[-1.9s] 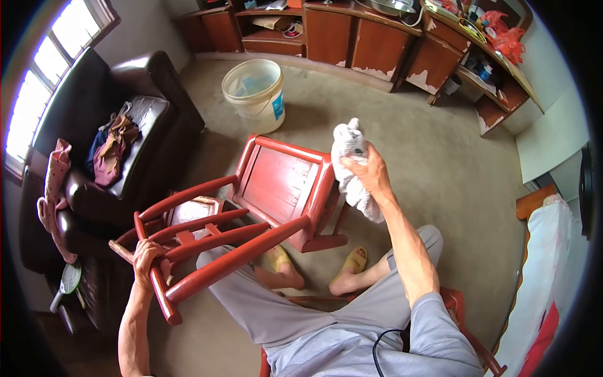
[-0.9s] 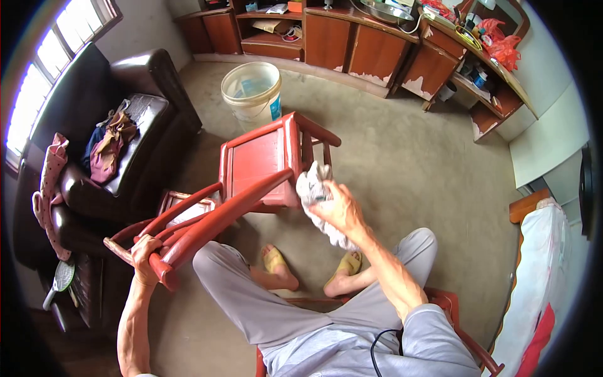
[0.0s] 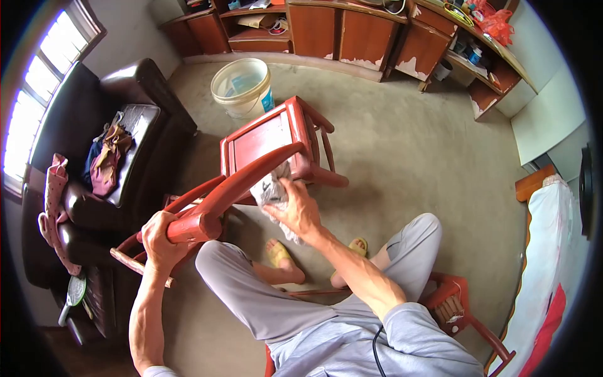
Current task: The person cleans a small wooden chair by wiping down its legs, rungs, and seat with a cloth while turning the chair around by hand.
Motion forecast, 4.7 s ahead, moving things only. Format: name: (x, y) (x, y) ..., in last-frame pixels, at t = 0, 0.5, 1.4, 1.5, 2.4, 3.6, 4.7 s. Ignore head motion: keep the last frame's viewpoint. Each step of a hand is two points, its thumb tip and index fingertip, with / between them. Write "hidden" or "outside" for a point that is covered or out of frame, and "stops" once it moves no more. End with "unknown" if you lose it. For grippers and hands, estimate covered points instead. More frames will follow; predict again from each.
red wooden chair: (259, 165) (260, 170) (289, 214) (294, 215) (308, 212) (306, 159) (268, 185)
white cloth: (273, 195) (337, 213) (383, 193) (384, 194) (389, 210) (350, 112) (368, 165)
left hand: (184, 224)/(175, 223) (190, 230)/(178, 232) (237, 297)/(228, 301) (249, 302)/(239, 304) (230, 216)/(224, 204) (266, 110)/(269, 107) (232, 179)/(231, 180)
right hand: (269, 210)/(283, 181) (336, 194)/(340, 189) (379, 169)/(381, 170) (381, 172)/(384, 171) (391, 186)/(388, 190) (352, 130)/(356, 104) (364, 175)/(376, 146)

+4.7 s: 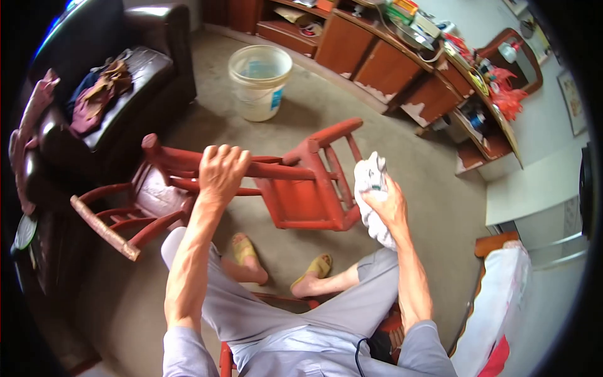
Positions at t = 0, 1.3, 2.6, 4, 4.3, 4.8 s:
red wooden chair: (278, 179) (298, 187) (299, 180) (303, 184) (300, 186) (299, 193)
white cloth: (370, 188) (373, 135) (359, 173) (349, 224) (384, 208) (369, 143)
left hand: (241, 161)/(240, 162) (236, 181)/(241, 176) (235, 166)/(242, 160) (236, 167)/(242, 162) (235, 171)/(242, 165) (236, 180)/(241, 175)
right hand: (364, 197)/(382, 174) (365, 144)/(375, 128) (362, 195)/(364, 166) (341, 236)/(359, 214) (379, 199)/(391, 193) (364, 149)/(379, 128)

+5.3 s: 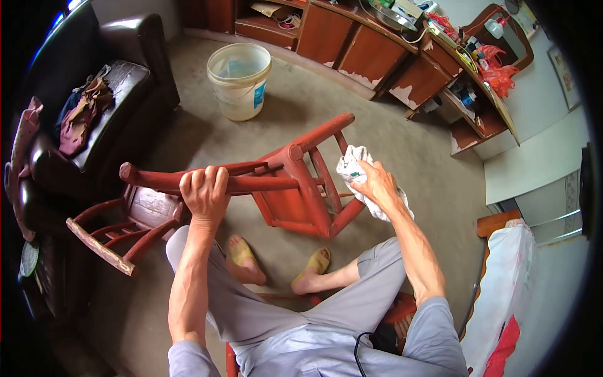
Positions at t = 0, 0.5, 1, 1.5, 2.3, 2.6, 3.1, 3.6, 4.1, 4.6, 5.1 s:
red wooden chair: (278, 187) (280, 187) (277, 180) (274, 185) (265, 182) (266, 178) (272, 175) (273, 173) (270, 176) (278, 182) (271, 206)
white cloth: (356, 172) (337, 198) (322, 216) (289, 150) (297, 154) (276, 140) (329, 200) (307, 157) (334, 169) (349, 209) (349, 237)
left hand: (218, 180)/(222, 174) (218, 179)/(222, 174) (218, 170)/(221, 167) (217, 175)/(221, 171) (219, 172)/(221, 168) (217, 166)/(220, 164) (217, 164)/(220, 161) (216, 165)/(220, 161) (218, 167)/(220, 164) (217, 192)/(216, 168) (190, 222)/(186, 211)
right hand: (354, 185)/(360, 163) (332, 213)/(346, 189) (325, 242)/(325, 213) (293, 177)/(295, 147) (300, 182)/(301, 146) (291, 155)/(276, 138) (334, 226)/(331, 196) (309, 183)/(310, 152) (331, 187)/(340, 159) (344, 223)/(356, 198) (342, 237)/(360, 222)

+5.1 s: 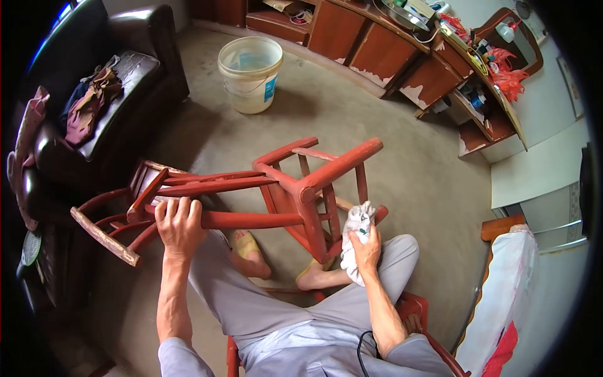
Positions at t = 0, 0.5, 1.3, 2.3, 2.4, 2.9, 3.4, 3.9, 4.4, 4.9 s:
red wooden chair: (281, 200) (295, 186) (339, 183) (304, 190) (291, 177) (279, 147) (263, 160) (250, 159) (254, 164) (252, 157)
white cloth: (356, 234) (370, 204) (387, 170) (340, 244) (334, 232) (330, 166) (313, 201) (268, 120) (306, 150) (313, 153)
left hand: (198, 213)/(195, 202) (241, 176)/(240, 174) (257, 161)/(225, 138) (175, 158)/(179, 157) (179, 160)/(189, 165) (192, 144)/(153, 126) (182, 156)/(182, 154) (181, 152)/(190, 154) stops
right hand: (350, 234)/(368, 219) (361, 216)/(382, 193) (379, 180)/(397, 158) (326, 245)/(356, 229) (322, 232)/(350, 216) (325, 180)/(342, 146) (322, 213)/(309, 197) (278, 135)/(266, 117) (319, 166)/(305, 147) (327, 170)/(309, 147)

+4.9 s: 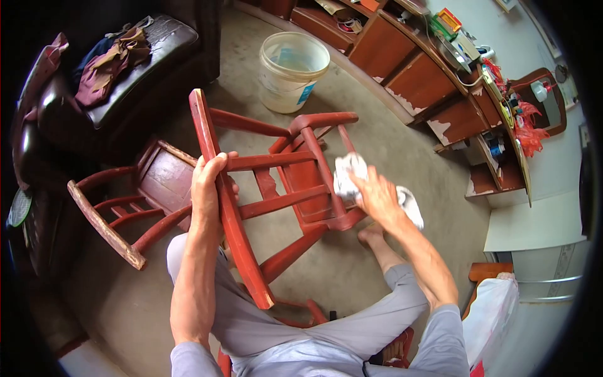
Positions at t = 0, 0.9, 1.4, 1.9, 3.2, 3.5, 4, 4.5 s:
red wooden chair: (303, 179) (309, 178) (312, 181) (357, 203) (324, 207) (330, 190) (348, 164) (315, 189)
white cloth: (351, 179) (361, 208) (343, 221) (361, 240) (297, 115) (380, 138) (277, 155) (335, 169)
left hand: (222, 156)/(224, 158) (222, 154)/(224, 153) (229, 159)/(224, 150) (265, 234)/(268, 204) (240, 133)/(227, 135) (250, 125)/(240, 123) (241, 111)/(236, 121) (241, 104)/(235, 120)
right hand: (362, 199)/(350, 172) (358, 217)/(363, 196) (342, 236)/(351, 211) (355, 253)/(367, 232) (290, 155)/(307, 107) (374, 161)/(382, 130) (275, 161)/(279, 129) (326, 173)/(347, 148)

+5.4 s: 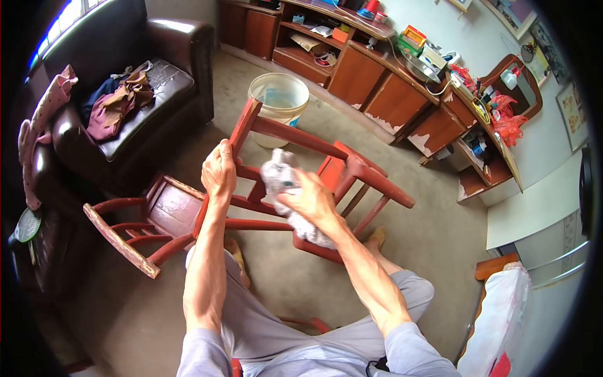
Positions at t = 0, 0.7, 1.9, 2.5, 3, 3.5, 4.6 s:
red wooden chair: (325, 181) (310, 193) (331, 203) (332, 204) (329, 206) stops
white cloth: (285, 188) (248, 196) (385, 231) (384, 250) (398, 205) (384, 203) (382, 223)
left hand: (226, 138)/(234, 152) (217, 141)/(235, 154) (219, 141)/(234, 154) (203, 138)/(221, 150) (205, 137)/(218, 148) (201, 141)/(215, 146) (205, 143)/(218, 151)
right hand: (281, 198)/(291, 170) (242, 216)/(248, 188) (381, 222)/(395, 211) (381, 258)/(392, 237) (398, 215)/(399, 199) (385, 217)/(382, 201) (387, 238)/(384, 217)

